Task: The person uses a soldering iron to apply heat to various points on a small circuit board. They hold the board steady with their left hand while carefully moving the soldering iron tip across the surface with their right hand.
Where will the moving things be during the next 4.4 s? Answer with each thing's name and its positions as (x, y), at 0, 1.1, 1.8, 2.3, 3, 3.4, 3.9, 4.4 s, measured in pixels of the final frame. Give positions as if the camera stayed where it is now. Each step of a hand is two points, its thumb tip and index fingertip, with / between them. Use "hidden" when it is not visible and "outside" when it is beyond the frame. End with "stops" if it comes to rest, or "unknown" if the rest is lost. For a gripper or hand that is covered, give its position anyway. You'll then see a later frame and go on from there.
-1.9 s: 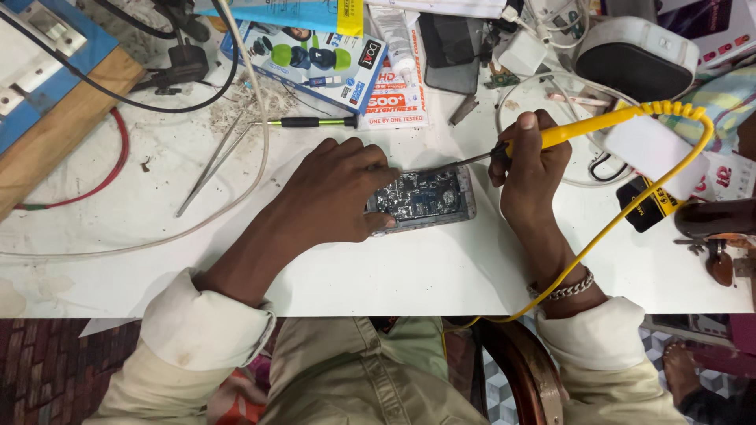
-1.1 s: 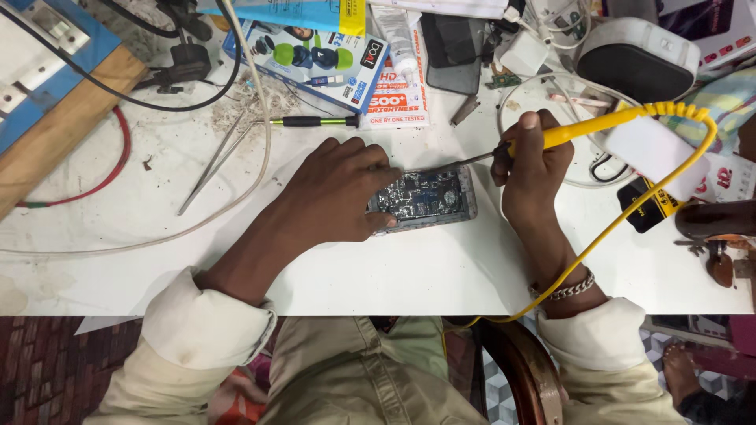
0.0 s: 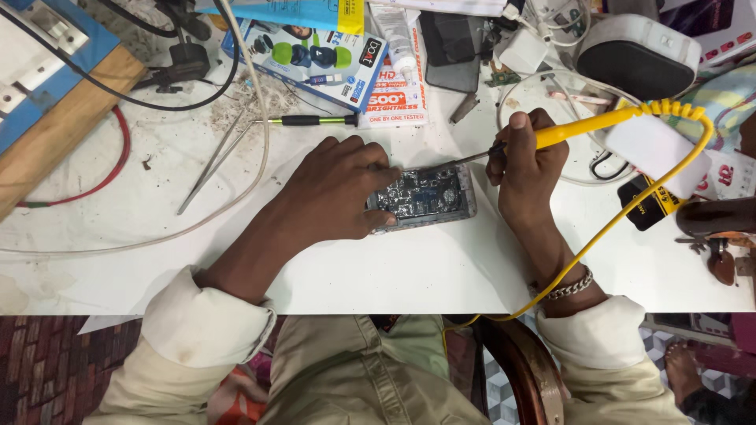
right hand: (521, 112)/(512, 142) (521, 115)/(514, 143) (540, 103)/(517, 134) (524, 108)/(507, 137) (527, 108)/(510, 137) (525, 106)/(508, 137) stops

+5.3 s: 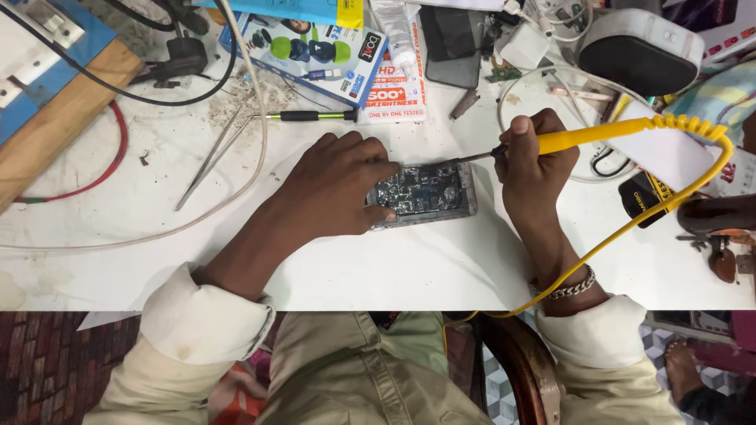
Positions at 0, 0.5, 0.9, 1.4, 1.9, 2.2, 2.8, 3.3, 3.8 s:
yellow soldering iron: (554, 142) (551, 141) (549, 140) (550, 140) (552, 142) (551, 142) (554, 144) (543, 149) (540, 149)
right hand: (522, 116)/(516, 143) (520, 119)/(511, 145) (520, 117)/(508, 143) (520, 117)/(509, 143) (522, 120)/(507, 145) (521, 120)/(508, 145) (531, 119)/(513, 147) (518, 128)/(498, 152) (516, 132)/(496, 156)

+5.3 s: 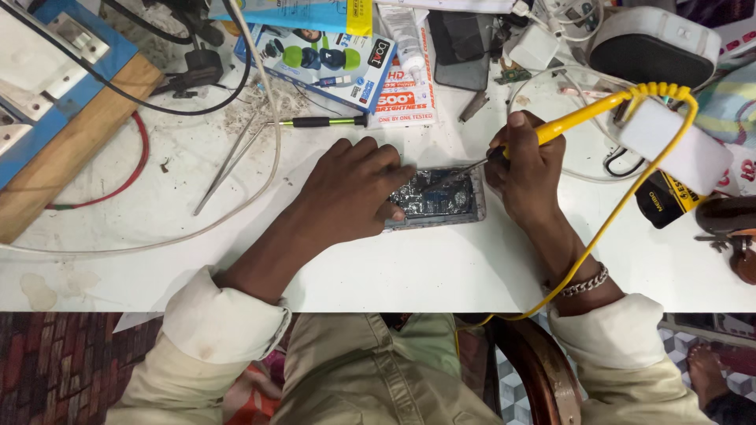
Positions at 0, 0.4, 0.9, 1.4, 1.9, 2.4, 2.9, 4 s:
yellow soldering iron: (545, 135) (538, 126) (533, 121) (533, 122) (544, 124) (548, 134) (545, 140) (557, 144)
left hand: (394, 221)/(409, 175) (394, 217)/(413, 184) (387, 219)/(411, 208) (383, 214)/(411, 205) (395, 219)/(410, 192) (399, 220)/(419, 173) (397, 224)/(395, 171) (398, 222)/(397, 169)
right hand: (520, 112)/(501, 148) (516, 105)/(500, 139) (512, 104)/(495, 138) (512, 105)/(495, 139) (527, 104)/(506, 138) (529, 109)/(508, 144) (522, 114)/(502, 148) (532, 123)/(508, 157)

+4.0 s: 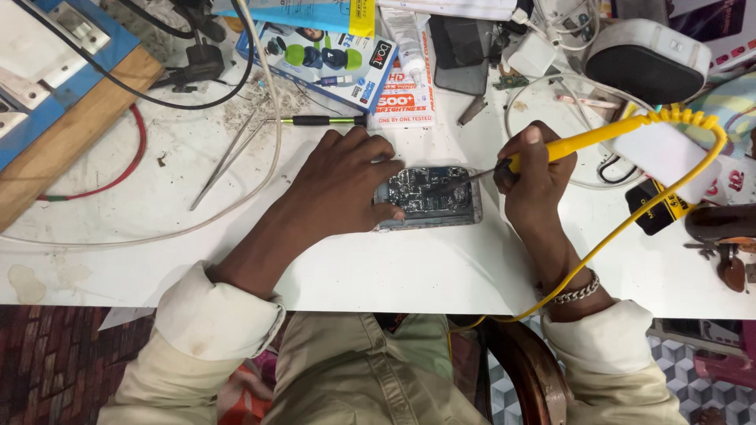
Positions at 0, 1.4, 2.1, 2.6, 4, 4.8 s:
yellow soldering iron: (559, 149) (559, 151) (557, 155) (550, 156) (549, 155) (544, 175)
right hand: (535, 127)/(509, 160) (532, 131)/(512, 162) (532, 137)/(510, 166) (522, 142)/(503, 171) (509, 142)/(501, 168) (501, 163)/(494, 186)

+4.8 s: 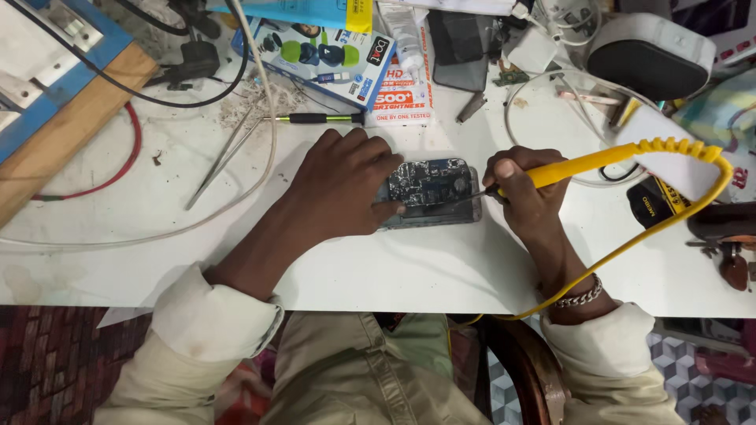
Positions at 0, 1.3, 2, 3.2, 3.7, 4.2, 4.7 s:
yellow soldering iron: (547, 175) (550, 181) (548, 182) (555, 178) (558, 184) (549, 187) (549, 191)
left hand: (393, 214)/(396, 162) (395, 209)/(393, 172) (401, 216)/(397, 179) (402, 219)/(410, 178) (403, 217)/(418, 178) (403, 214)/(426, 176) (401, 211)/(431, 178)
right hand: (503, 163)/(495, 185) (509, 162)/(515, 189) (505, 168)/(505, 184) (517, 157)/(510, 186) (519, 163)/(516, 191) (504, 166)/(501, 189) (498, 166)/(506, 194)

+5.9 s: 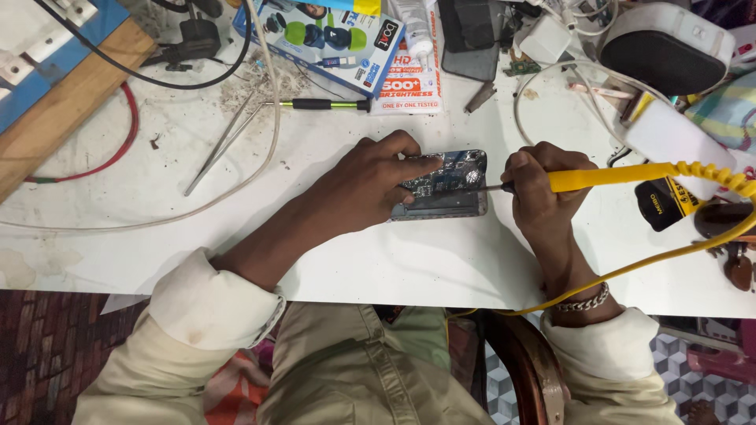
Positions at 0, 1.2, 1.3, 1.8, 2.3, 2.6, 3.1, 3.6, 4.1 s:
small blue circuit board: (442, 174) (440, 148) (440, 149) (435, 145) (432, 129) (433, 127) (431, 135) (423, 145) (421, 147)
left hand: (406, 204)/(441, 167) (410, 184)/(435, 140) (412, 184)/(436, 139) (412, 179)/(431, 134) (409, 164)/(423, 121) (409, 164)/(423, 121) (405, 163)/(420, 127) (397, 155)/(411, 130) (396, 153)/(408, 132)
right hand: (519, 154)/(523, 174) (539, 137)/(529, 173) (526, 145)/(520, 176) (522, 150)/(522, 183) (525, 150)/(523, 178) (517, 151)/(515, 178) (544, 140)/(526, 176) (544, 139)/(529, 173) (531, 139)/(525, 172)

